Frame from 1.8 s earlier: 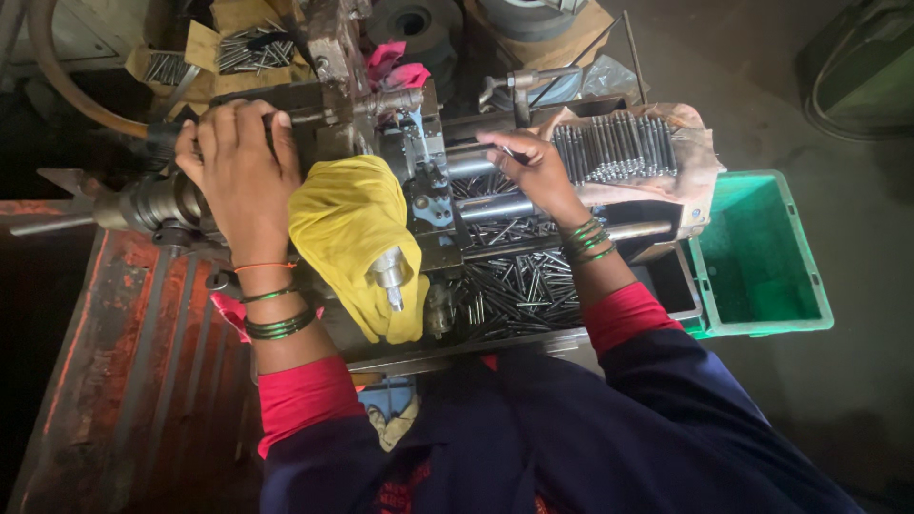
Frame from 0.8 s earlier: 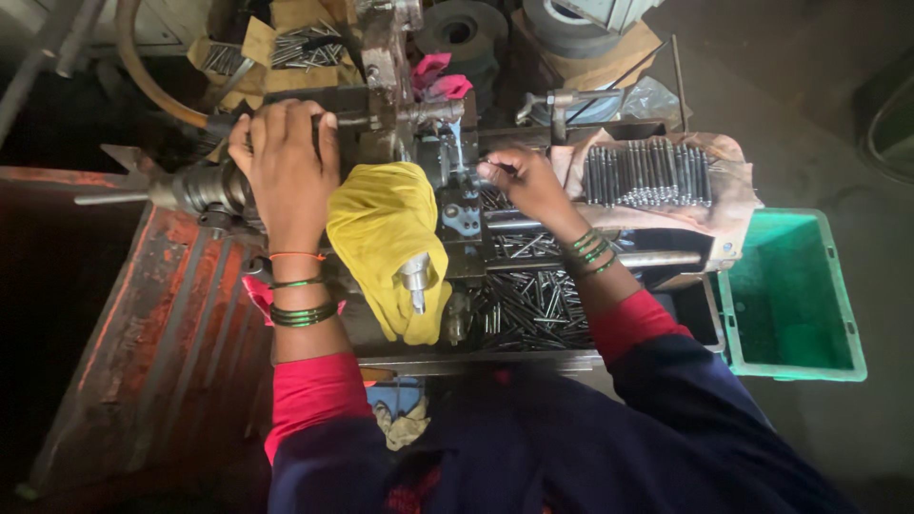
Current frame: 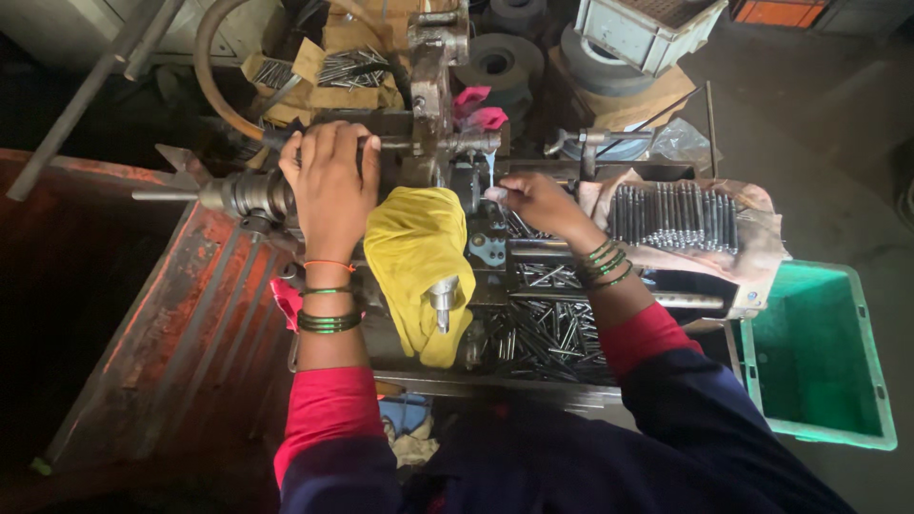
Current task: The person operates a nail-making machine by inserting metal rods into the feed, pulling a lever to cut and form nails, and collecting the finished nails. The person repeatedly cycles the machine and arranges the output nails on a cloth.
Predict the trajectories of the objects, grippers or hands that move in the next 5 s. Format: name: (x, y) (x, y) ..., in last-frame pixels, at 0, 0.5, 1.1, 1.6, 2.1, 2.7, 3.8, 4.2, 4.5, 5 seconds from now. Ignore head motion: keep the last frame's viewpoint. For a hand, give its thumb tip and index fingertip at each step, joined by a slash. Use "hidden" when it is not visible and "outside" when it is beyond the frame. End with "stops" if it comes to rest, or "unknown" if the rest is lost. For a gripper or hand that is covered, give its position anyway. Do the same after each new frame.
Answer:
right hand: (490, 196)/(502, 200) (491, 200)/(490, 197) (492, 203)/(488, 197) (492, 200)/(493, 199) (542, 185)/(541, 183) (522, 192)/(506, 188) (522, 215)/(498, 194) (520, 222)/(499, 195) (522, 231)/(499, 202) (523, 235)/(499, 204)

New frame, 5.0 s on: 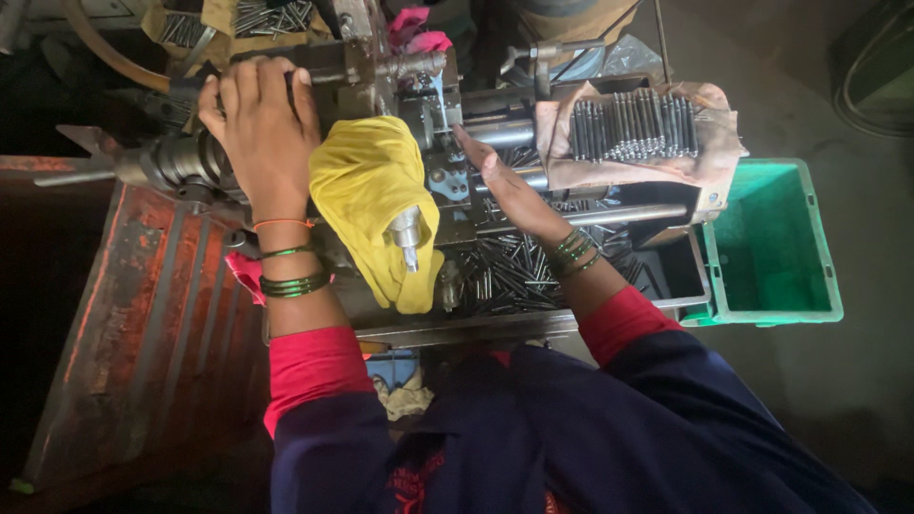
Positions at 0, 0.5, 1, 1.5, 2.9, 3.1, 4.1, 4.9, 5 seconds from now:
left hand: (298, 78)/(286, 75) (289, 86)/(282, 79) (287, 95)/(282, 92) (280, 97)/(279, 90) (279, 101)/(284, 99) (278, 106)/(276, 102) (290, 88)/(283, 86) (288, 87)/(280, 81) (289, 86)/(278, 81)
right hand: (490, 157)/(459, 130) (493, 178)/(476, 148) (691, 117)/(674, 105) (690, 97)/(696, 89) (701, 99)/(708, 89) (691, 100)/(704, 89) (685, 145)/(691, 105) (663, 169)/(667, 92) (663, 170)/(664, 87)

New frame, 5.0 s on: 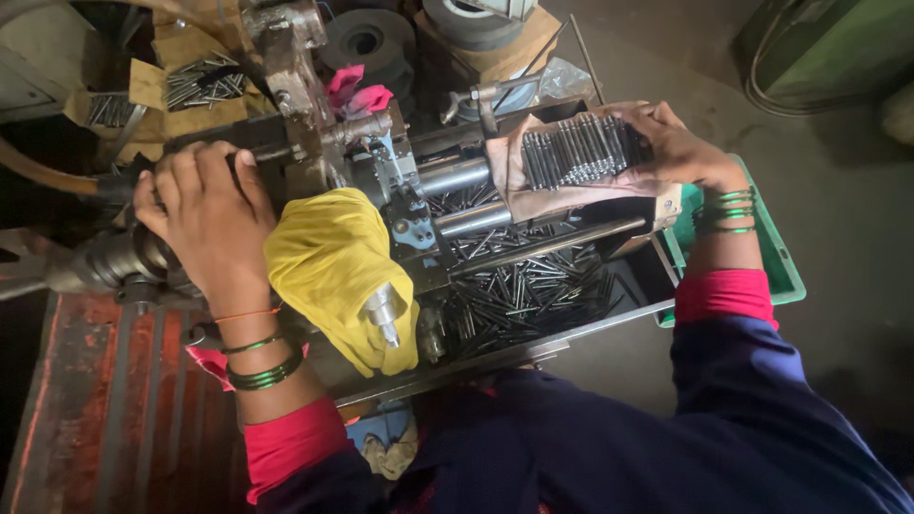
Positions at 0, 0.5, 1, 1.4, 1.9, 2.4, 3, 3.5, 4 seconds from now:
steel rod: hidden hidden (640, 148) (628, 133) (429, 163) (430, 168) stops
right hand: (621, 187)/(607, 111) (624, 179)/(630, 116) (632, 151)/(632, 119) (617, 137)/(618, 130) (440, 143)/(431, 148) (429, 154)/(426, 165) (429, 161)/(425, 165) stops

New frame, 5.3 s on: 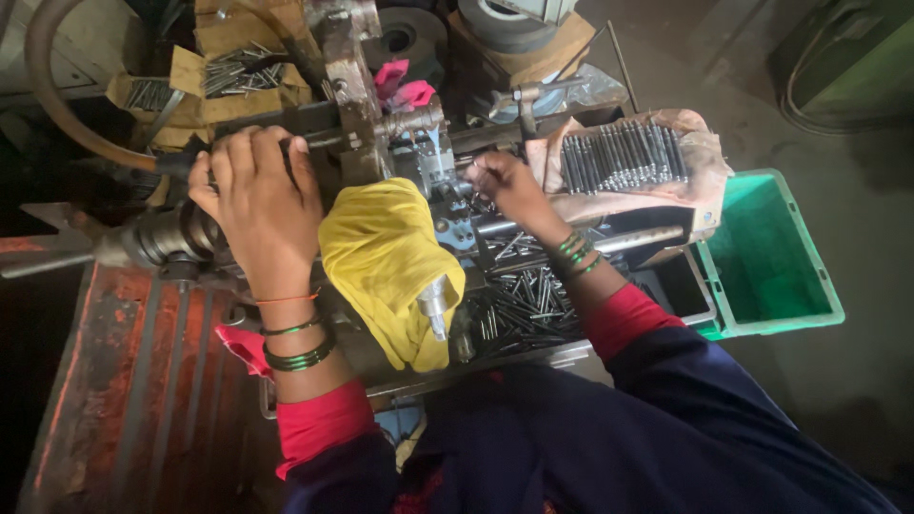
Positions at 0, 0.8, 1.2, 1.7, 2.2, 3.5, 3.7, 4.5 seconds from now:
steel rod: (478, 171) hidden hidden hidden hidden (457, 171) (450, 175) (440, 176)
right hand: (465, 170)/(466, 174) (443, 171)/(450, 171) (440, 179)/(447, 176) (442, 179)/(446, 176) (479, 166)/(485, 171) (488, 158)/(476, 158) (478, 169)/(463, 163) (481, 173)/(443, 166)

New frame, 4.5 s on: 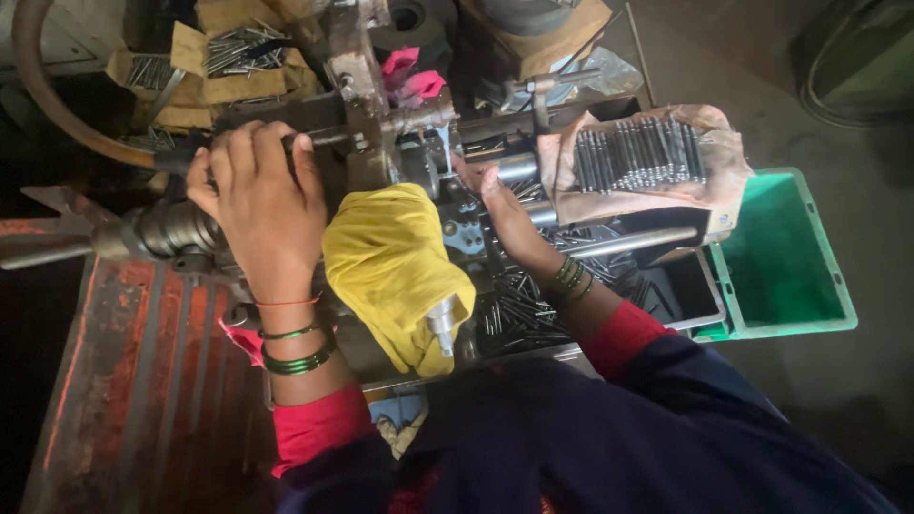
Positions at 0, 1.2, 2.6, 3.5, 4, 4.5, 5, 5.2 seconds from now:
steel rod: hidden hidden (728, 130) (656, 131) (517, 148) (512, 155) stops
left hand: (298, 146)/(283, 141) (299, 158)/(287, 156) (308, 147)/(303, 149) (302, 149)/(291, 143) stops
right hand: (492, 173)/(451, 163) (695, 119)/(697, 110) (753, 99)/(747, 98) (635, 125)/(635, 121) (497, 150)/(500, 148) (490, 159)/(493, 156) (496, 155)/(493, 143) (493, 157)/(489, 146)

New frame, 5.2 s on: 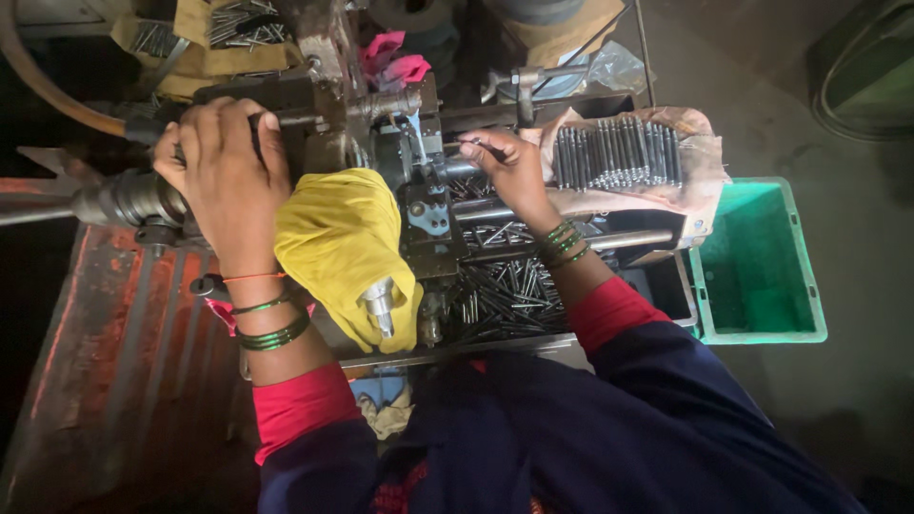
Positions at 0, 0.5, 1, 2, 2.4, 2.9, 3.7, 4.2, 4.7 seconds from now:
steel rod: (478, 144) (479, 143) (482, 143) (477, 146) (478, 147) (479, 149) (479, 150) (477, 149) (454, 154)
right hand: (463, 148)/(459, 137) (462, 145)/(457, 136) (464, 145)/(460, 136) (460, 151)/(456, 141) (460, 152)/(458, 139) (460, 153)/(460, 141) (462, 153)/(460, 139) (458, 153)/(456, 141) (434, 157)/(441, 159)

